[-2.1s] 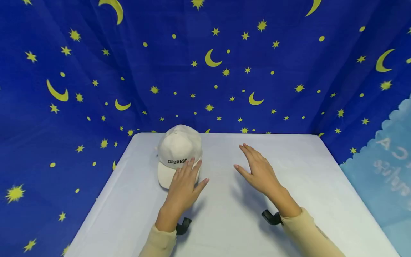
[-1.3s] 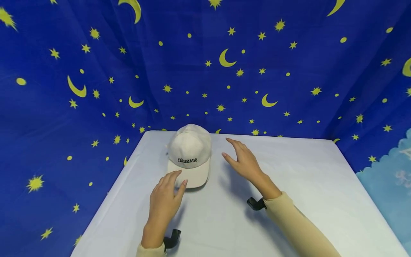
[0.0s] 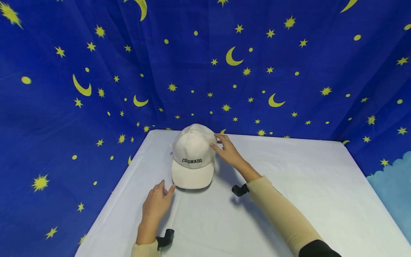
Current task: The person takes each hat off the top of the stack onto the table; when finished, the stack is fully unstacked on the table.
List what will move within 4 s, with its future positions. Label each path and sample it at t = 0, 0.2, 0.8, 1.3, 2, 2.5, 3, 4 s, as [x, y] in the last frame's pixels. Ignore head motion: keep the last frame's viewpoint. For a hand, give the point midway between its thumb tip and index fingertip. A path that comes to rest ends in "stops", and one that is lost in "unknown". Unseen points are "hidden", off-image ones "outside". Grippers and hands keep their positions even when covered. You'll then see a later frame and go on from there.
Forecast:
white COLORADO baseball cap: [193, 156] [193, 156] [193, 156] [194, 157] [195, 155] [194, 152] [193, 149] [204, 144]
left hand: [166, 184] [168, 185] [174, 185] [173, 185] [175, 183] [174, 180] [173, 178] [182, 174]
right hand: [211, 139] [211, 139] [212, 140] [213, 141] [213, 142] [212, 140] [213, 137] [225, 128]

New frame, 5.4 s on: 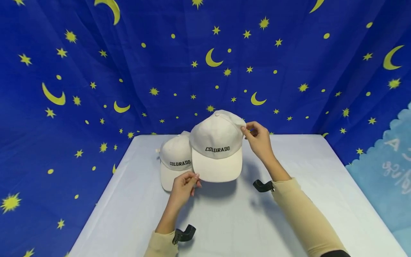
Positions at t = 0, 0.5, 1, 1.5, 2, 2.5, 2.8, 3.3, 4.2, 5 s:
white COLORADO baseball cap: [217, 146] [227, 148] [238, 149] [249, 151] [260, 152] [269, 154] [274, 155] [283, 157] [297, 160] [304, 163]
left hand: [198, 177] [206, 179] [218, 181] [228, 181] [239, 183] [247, 183] [252, 183] [260, 184] [275, 186] [284, 187]
right hand: [241, 127] [251, 130] [263, 132] [275, 133] [287, 135] [297, 138] [302, 140] [312, 143] [327, 148] [333, 153]

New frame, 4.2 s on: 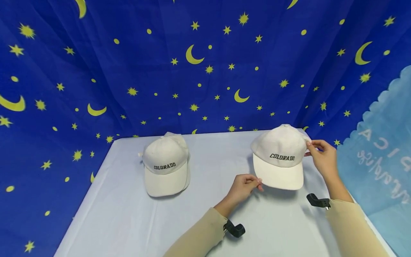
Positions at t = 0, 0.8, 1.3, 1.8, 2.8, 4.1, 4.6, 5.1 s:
white COLORADO baseball cap: [281, 156] [287, 157] [291, 157] [293, 157] [294, 159] [291, 161] stops
left hand: [261, 182] [269, 183] [274, 182] [277, 183] [279, 185] stops
right hand: [308, 143] [314, 146] [316, 146] [316, 147] [316, 150] stops

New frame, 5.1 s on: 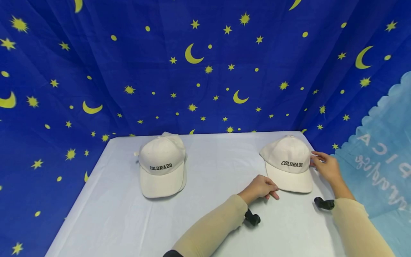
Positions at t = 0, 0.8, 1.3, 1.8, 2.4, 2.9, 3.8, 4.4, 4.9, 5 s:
left hand: [276, 190] [280, 189] [270, 180] [250, 170] [240, 169] [229, 165] [205, 162] [193, 167] [182, 170] [180, 171]
right hand: [312, 154] [311, 145] [303, 139] [291, 143] [282, 144] [274, 144] [254, 141] [237, 143] [223, 146] [220, 147]

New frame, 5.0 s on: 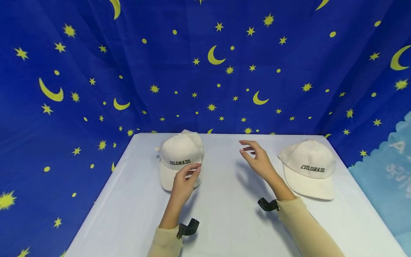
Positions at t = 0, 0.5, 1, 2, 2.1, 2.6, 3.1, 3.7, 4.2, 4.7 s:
white COLORADO baseball cap: [180, 160] [180, 160] [180, 160] [180, 160] [180, 160] [180, 160] [180, 160] [181, 159] [181, 156] [180, 151]
left hand: [199, 167] [188, 170] [179, 171] [161, 176] [160, 176] [161, 180] [161, 186] [163, 188] [164, 186] [160, 182]
right hand: [238, 146] [222, 146] [211, 145] [201, 142] [200, 142] [197, 141] [198, 143] [199, 143] [199, 141] [199, 136]

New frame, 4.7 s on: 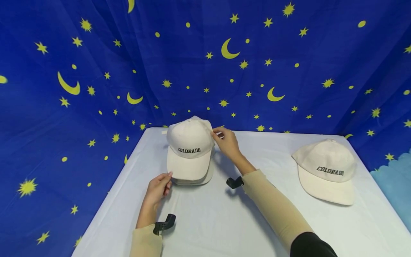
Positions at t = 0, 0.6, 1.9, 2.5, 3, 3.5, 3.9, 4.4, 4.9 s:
white COLORADO baseball cap: [190, 148] [193, 146] [231, 146] [247, 148] [260, 149] [268, 150] [272, 151] [276, 153] [280, 155]
left hand: [171, 177] [174, 176] [212, 179] [227, 179] [237, 178] [247, 177] [251, 178] [256, 180] [261, 183]
right hand: [210, 132] [214, 128] [254, 125] [271, 128] [288, 132] [295, 133] [299, 134] [303, 136] [307, 139]

